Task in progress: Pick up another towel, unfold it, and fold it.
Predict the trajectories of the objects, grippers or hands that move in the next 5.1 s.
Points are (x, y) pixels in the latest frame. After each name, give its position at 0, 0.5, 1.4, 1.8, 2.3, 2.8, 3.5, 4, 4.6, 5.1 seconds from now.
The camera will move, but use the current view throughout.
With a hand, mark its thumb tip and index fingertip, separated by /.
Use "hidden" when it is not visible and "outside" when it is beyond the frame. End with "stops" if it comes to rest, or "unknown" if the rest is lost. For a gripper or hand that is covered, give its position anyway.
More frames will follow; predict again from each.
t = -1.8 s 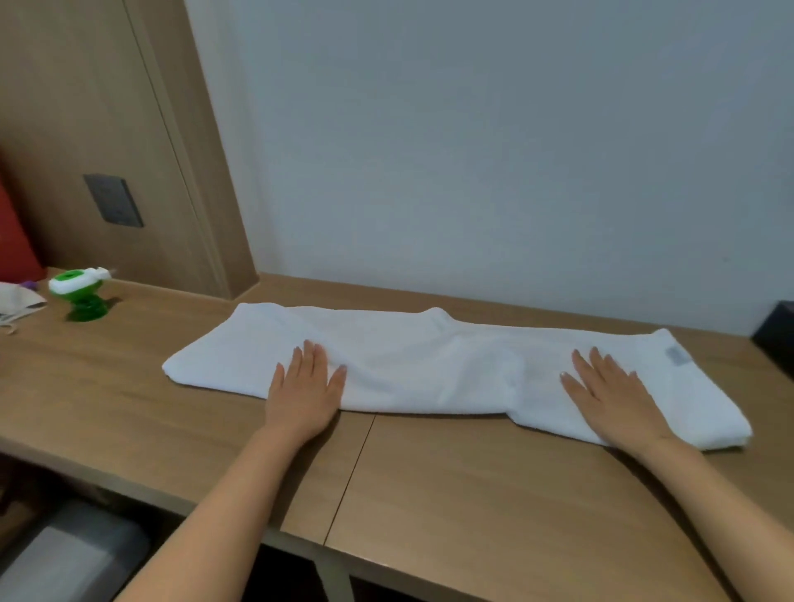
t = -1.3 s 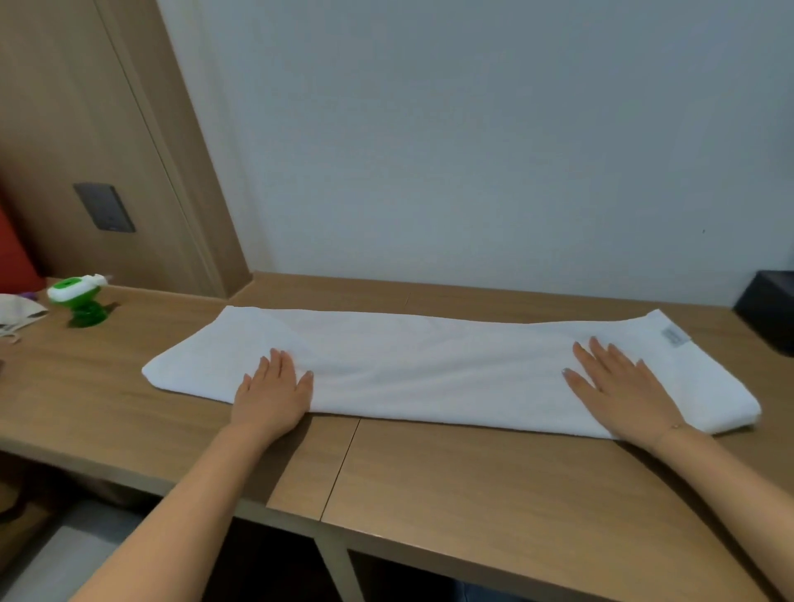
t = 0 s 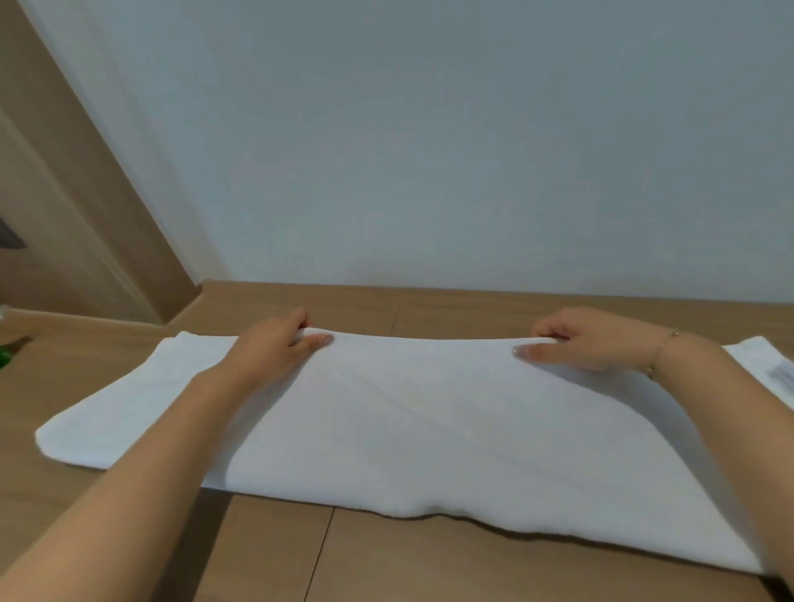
long white towel with label: (428, 425) (428, 430) (458, 423) (465, 423) (462, 420) (438, 413) (419, 418) (419, 419) (444, 433) (437, 425)
left hand: (328, 333)/(301, 337) (327, 337)/(313, 335) (437, 348)/(426, 340) (439, 338)/(412, 334) (441, 329)/(439, 309) (511, 391)/(489, 342) (511, 394)/(483, 345) (493, 412)/(477, 362) (258, 369)/(271, 355) (187, 350)/(171, 362)
right hand: (511, 344)/(558, 350) (514, 361)/(577, 337) (520, 343)/(553, 351) (572, 360)/(615, 344) (625, 356)/(669, 340) (733, 339)/(748, 330) (777, 417)/(777, 366) (663, 378)/(679, 335) (394, 390)/(393, 373) (305, 418)/(304, 369)

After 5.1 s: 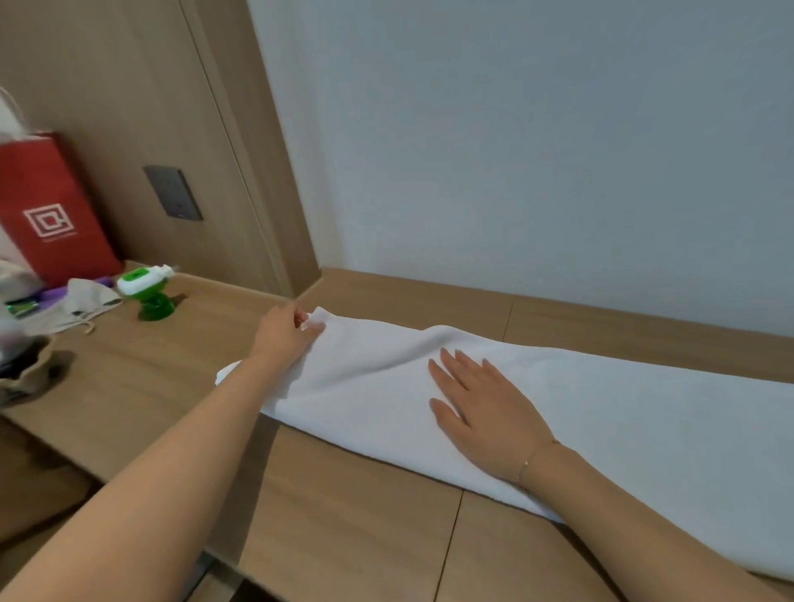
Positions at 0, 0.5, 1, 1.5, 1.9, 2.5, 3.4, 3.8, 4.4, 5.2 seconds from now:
long white towel with label: (552, 428) (550, 431) (549, 428) (551, 429) (562, 435) (684, 477) (671, 436) outside outside (771, 529)
left hand: (321, 323)/(306, 331) (299, 308)/(284, 304) (298, 355)/(293, 331) (242, 364)/(232, 389) (258, 316)/(257, 318) (594, 453)/(592, 435) (597, 505)/(594, 474) (590, 523)/(600, 495) (570, 512)/(586, 506) outside
right hand: (434, 397)/(430, 354) (425, 407)/(431, 353) (421, 418)/(430, 356) (425, 410)/(430, 361) (456, 415)/(446, 394) (708, 407)/(687, 422) (726, 317)/(708, 322) outside outside outside

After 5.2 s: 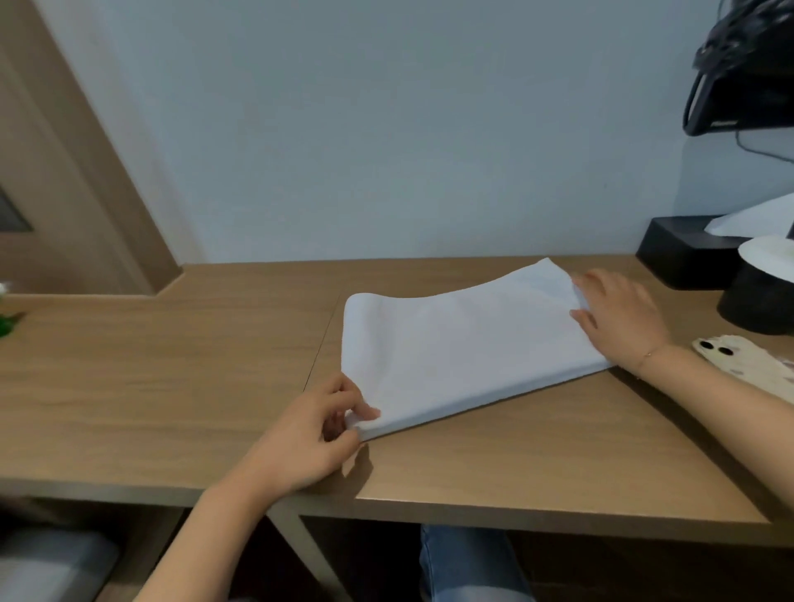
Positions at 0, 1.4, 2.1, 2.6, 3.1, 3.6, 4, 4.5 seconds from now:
long white towel with label: (469, 348) (448, 342) (432, 340) (424, 345) (410, 355) (403, 366) (398, 370) (415, 347)
left hand: (358, 429)/(377, 425) (396, 329)/(364, 302) (433, 329)/(418, 301) (447, 333)/(437, 303) (428, 353)/(419, 316) (442, 379)/(445, 344) (446, 273)/(439, 274) (452, 267)/(428, 272)
right hand: (576, 309)/(576, 275) (461, 315)/(475, 287) (517, 320)/(517, 291) (473, 312)/(476, 282) (526, 342)/(518, 311) (522, 342)/(510, 310) (497, 294)/(498, 283) (495, 292)/(520, 292)

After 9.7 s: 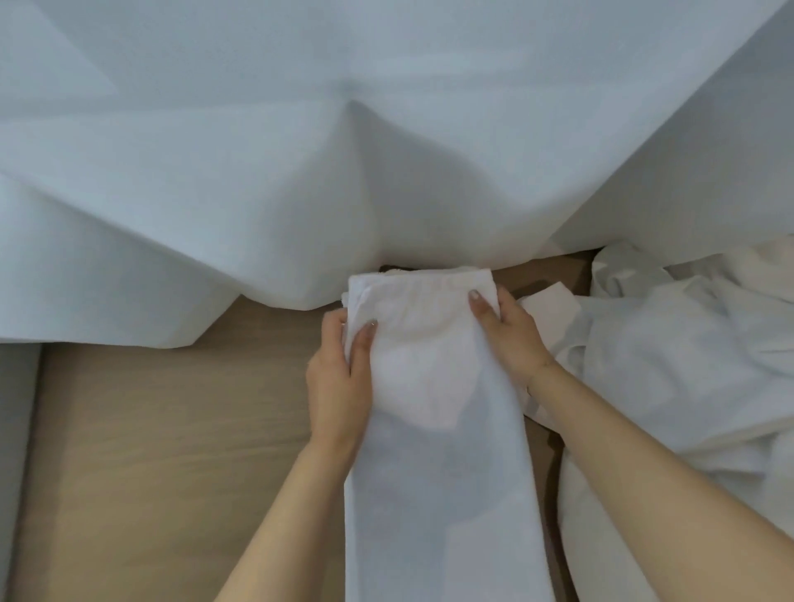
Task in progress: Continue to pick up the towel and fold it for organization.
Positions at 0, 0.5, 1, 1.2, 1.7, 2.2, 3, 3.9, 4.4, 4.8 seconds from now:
long white towel with label: (434, 434) (434, 450) (433, 452) (430, 466) (431, 458) (434, 447) (436, 457) (434, 442) stops
left hand: (368, 322)/(367, 328) (377, 438)/(364, 447) (369, 537)/(362, 548) (372, 580)/(363, 585) (364, 556)/(350, 555) (371, 445)/(359, 427) (360, 501)/(341, 476) (421, 382)/(415, 337) (458, 396)/(448, 343) (761, 441)/(736, 377)
right hand: (474, 288)/(468, 284) (492, 430)/(495, 420) (509, 521)/(506, 519) (509, 549)/(509, 547) (514, 546)/(515, 550) (500, 438)/(502, 445) (504, 526)/(514, 520) (449, 390)/(463, 342) (526, 412)/(548, 361) outside

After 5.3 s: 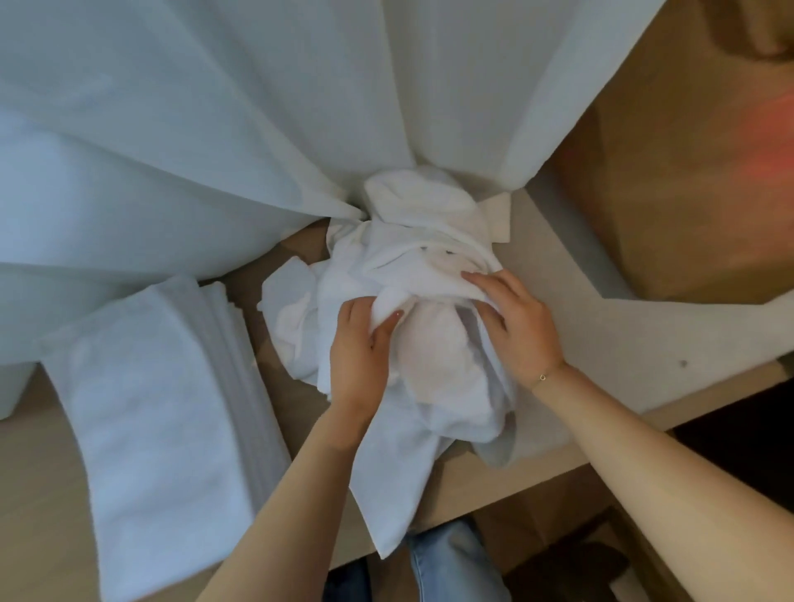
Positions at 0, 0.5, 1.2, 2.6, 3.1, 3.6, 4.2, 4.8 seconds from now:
small white towel: (440, 236) (602, 207) (701, 404) outside outside (749, 507) stops
left hand: (392, 310)/(385, 311) (384, 246)/(368, 228) unknown
right hand: (482, 301)/(469, 272) (729, 147)/(698, 117) unknown

